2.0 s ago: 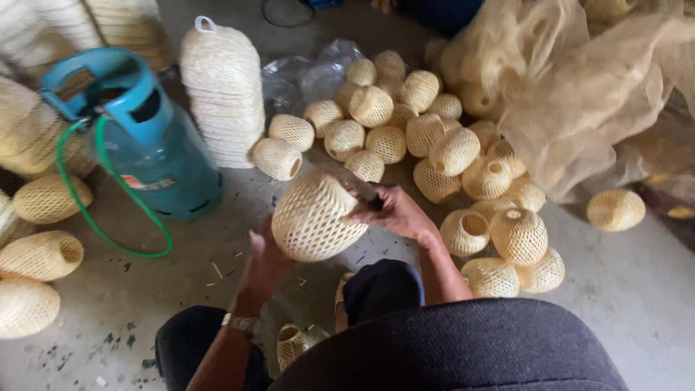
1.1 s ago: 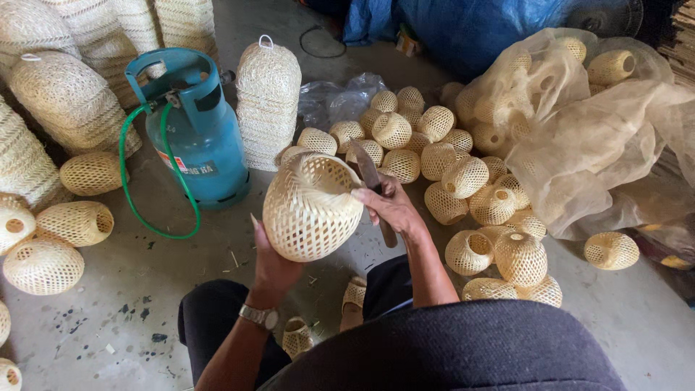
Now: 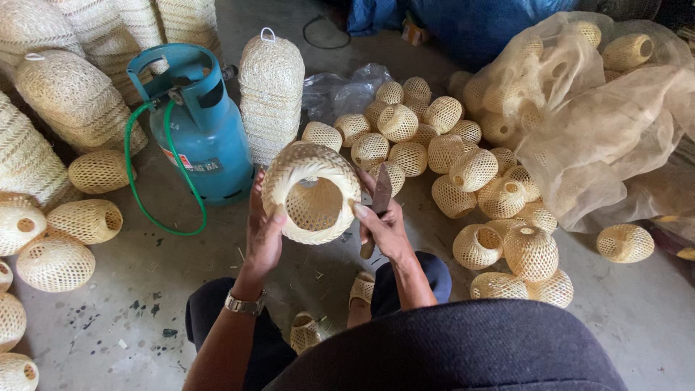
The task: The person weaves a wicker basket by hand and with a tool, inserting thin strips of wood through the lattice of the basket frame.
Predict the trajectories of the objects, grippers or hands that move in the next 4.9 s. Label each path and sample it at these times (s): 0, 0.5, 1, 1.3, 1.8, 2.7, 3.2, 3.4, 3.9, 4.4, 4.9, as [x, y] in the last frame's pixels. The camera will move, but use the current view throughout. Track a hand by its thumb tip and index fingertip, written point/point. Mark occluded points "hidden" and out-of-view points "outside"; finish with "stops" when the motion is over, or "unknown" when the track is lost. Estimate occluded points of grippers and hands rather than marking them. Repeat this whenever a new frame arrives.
large round woven bamboo basket: [311, 193] [309, 192] [303, 198] [307, 209] [330, 197] [357, 194] [355, 201] [344, 204] [343, 198] stops
knife with wooden handle: [377, 209] [375, 210] [367, 214] [405, 204] [398, 219] [419, 217] [415, 218] [410, 219] [406, 210] stops
left hand: [280, 210]/[262, 170] [291, 216]/[266, 170] [272, 208]/[269, 176] [252, 215]/[278, 197] [260, 202]/[262, 178] [319, 221]/[319, 214] [328, 234]/[326, 231] [332, 239]/[318, 234] [328, 231]/[322, 226] [332, 246]/[328, 240] [310, 229]/[311, 219]
right hand: [360, 210]/[364, 179] [350, 219]/[359, 178] [337, 232]/[345, 190] [389, 194]/[391, 199] [388, 218]/[381, 205] [407, 228]/[401, 208] [400, 231]/[393, 210] [435, 227]/[392, 213] [400, 215]/[389, 199] [396, 211]/[385, 198] [386, 223]/[385, 190]

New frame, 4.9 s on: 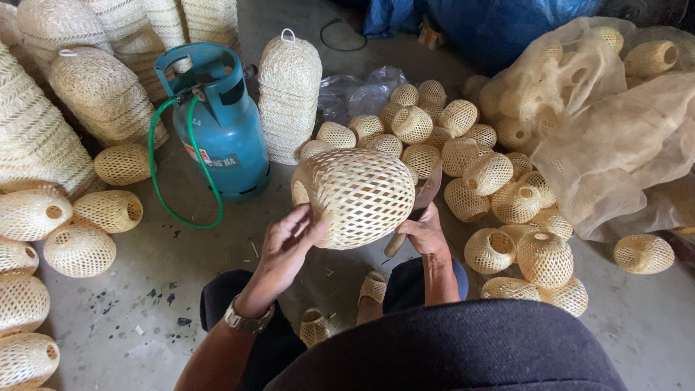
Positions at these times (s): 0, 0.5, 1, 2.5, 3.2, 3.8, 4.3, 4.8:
large round woven bamboo basket: [353, 199] [351, 199] [344, 199] [347, 191] [346, 192] [331, 177] [325, 182] [319, 184]
knife with wooden handle: [417, 210] [411, 213] [410, 213] [412, 203] [411, 206] [427, 202] [365, 207] [354, 211]
left hand: [321, 227]/[323, 218] [336, 230]/[335, 226] [336, 226]/[326, 226] [301, 201]/[315, 190] [317, 206]/[314, 195] [318, 196]/[320, 181] [324, 196]/[328, 187] [317, 202]/[321, 188]
right hand: [396, 224]/[395, 192] [396, 223]/[396, 196] [417, 219]/[395, 200] [393, 213]/[397, 186] [388, 219]/[391, 189] [397, 203]/[387, 199] [348, 231]/[337, 204] [338, 236]/[324, 204]

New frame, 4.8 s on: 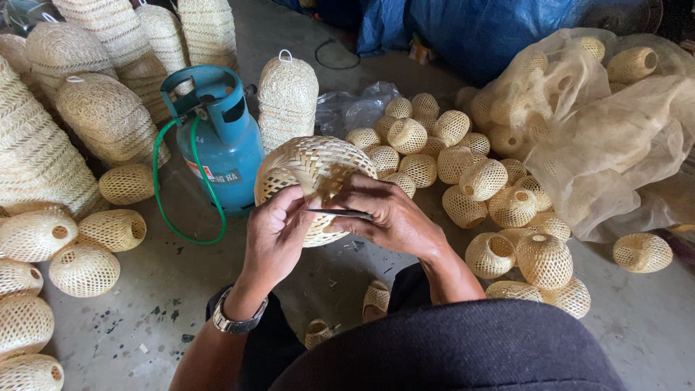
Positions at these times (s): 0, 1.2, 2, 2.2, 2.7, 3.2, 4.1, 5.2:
large round woven bamboo basket: [316, 189] [334, 188] [340, 190] [336, 192] [339, 194] [339, 197] [342, 192] [332, 192]
knife with wooden handle: [350, 213] [400, 205] [406, 204] [401, 207] [403, 206] [407, 202] [407, 205] [398, 201]
left hand: [315, 206]/[318, 193] [312, 215]/[310, 197] [317, 234]/[316, 212] [318, 229]/[318, 222] [321, 237]/[320, 224] [329, 251]/[321, 220] [317, 232]/[316, 204] [319, 226]/[321, 210]
right hand: [335, 237]/[321, 207] [382, 210]/[378, 195] [383, 215]/[385, 184] [373, 222]/[381, 181] [390, 212]/[385, 192] [396, 204]/[391, 182] [389, 213]/[390, 188] [389, 201]/[382, 187]

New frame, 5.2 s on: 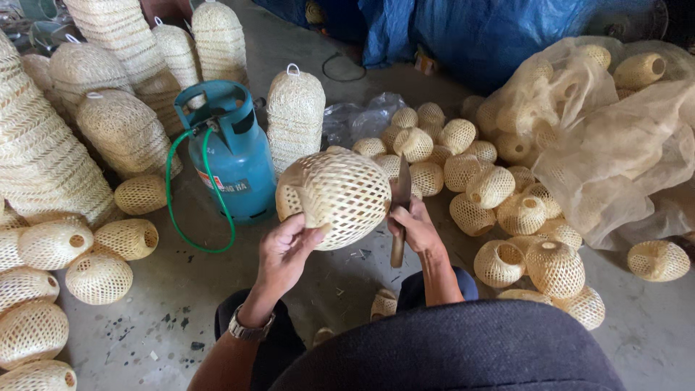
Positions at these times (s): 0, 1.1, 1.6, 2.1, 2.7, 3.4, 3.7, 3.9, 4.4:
left hand: [322, 233]/[324, 218] [332, 248]/[331, 223] [331, 248]/[332, 223] [300, 217]/[313, 211] [314, 229]/[315, 209] [314, 240]/[320, 216] stops
right hand: [391, 209]/[385, 195] [384, 217]/[392, 178] [404, 219]/[385, 190] [389, 214]/[395, 181] [385, 221]/[393, 184] [387, 223]/[392, 185] [387, 225]/[393, 185] [387, 225]/[389, 185] [384, 223]/[386, 198]

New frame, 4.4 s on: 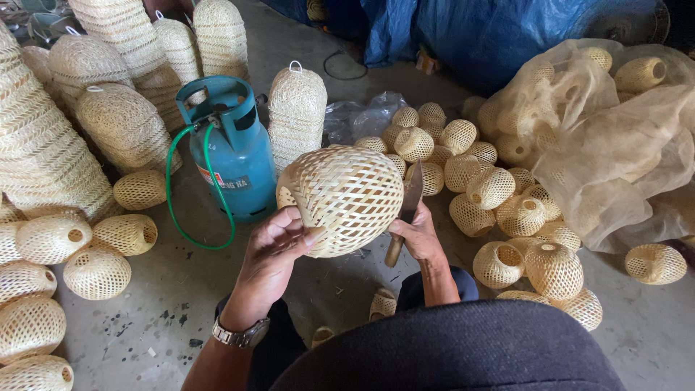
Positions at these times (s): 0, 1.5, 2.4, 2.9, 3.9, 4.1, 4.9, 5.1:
large round woven bamboo basket: [341, 201] [333, 192] [334, 193] [334, 192] [338, 193] [337, 192] [335, 189] [328, 187]
knife with wooden handle: [406, 212] [380, 257] [373, 260] [372, 258] [373, 266] [374, 266] [377, 272] [382, 268]
right hand: [387, 221]/[389, 197] [357, 240]/[356, 221] [356, 238]/[352, 221] [357, 241]/[350, 218] [352, 251]/[352, 225] [355, 253]/[352, 226] [358, 246]/[354, 226] [360, 248]/[354, 229]

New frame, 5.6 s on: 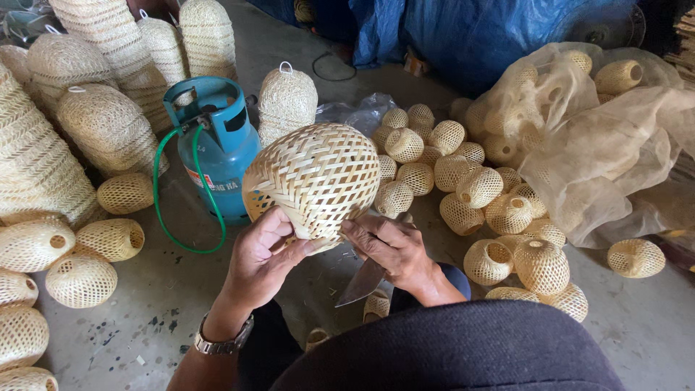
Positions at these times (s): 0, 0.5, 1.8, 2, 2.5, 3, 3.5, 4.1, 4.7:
large round woven bamboo basket: [313, 186] [321, 186] [316, 186] [317, 188] [323, 194] [328, 194] stops
knife with wooden handle: [376, 266] [372, 267] [368, 268] [367, 267] [382, 245] [386, 241] [379, 253] [379, 259] [372, 270]
right hand: [355, 242]/[345, 227] [351, 250]/[340, 235] [342, 260]/[341, 244] [339, 265]/[340, 244] [352, 241]/[351, 226] [354, 235]/[349, 219] [356, 238]/[350, 220] [354, 245]/[346, 226] [351, 255]/[348, 226]

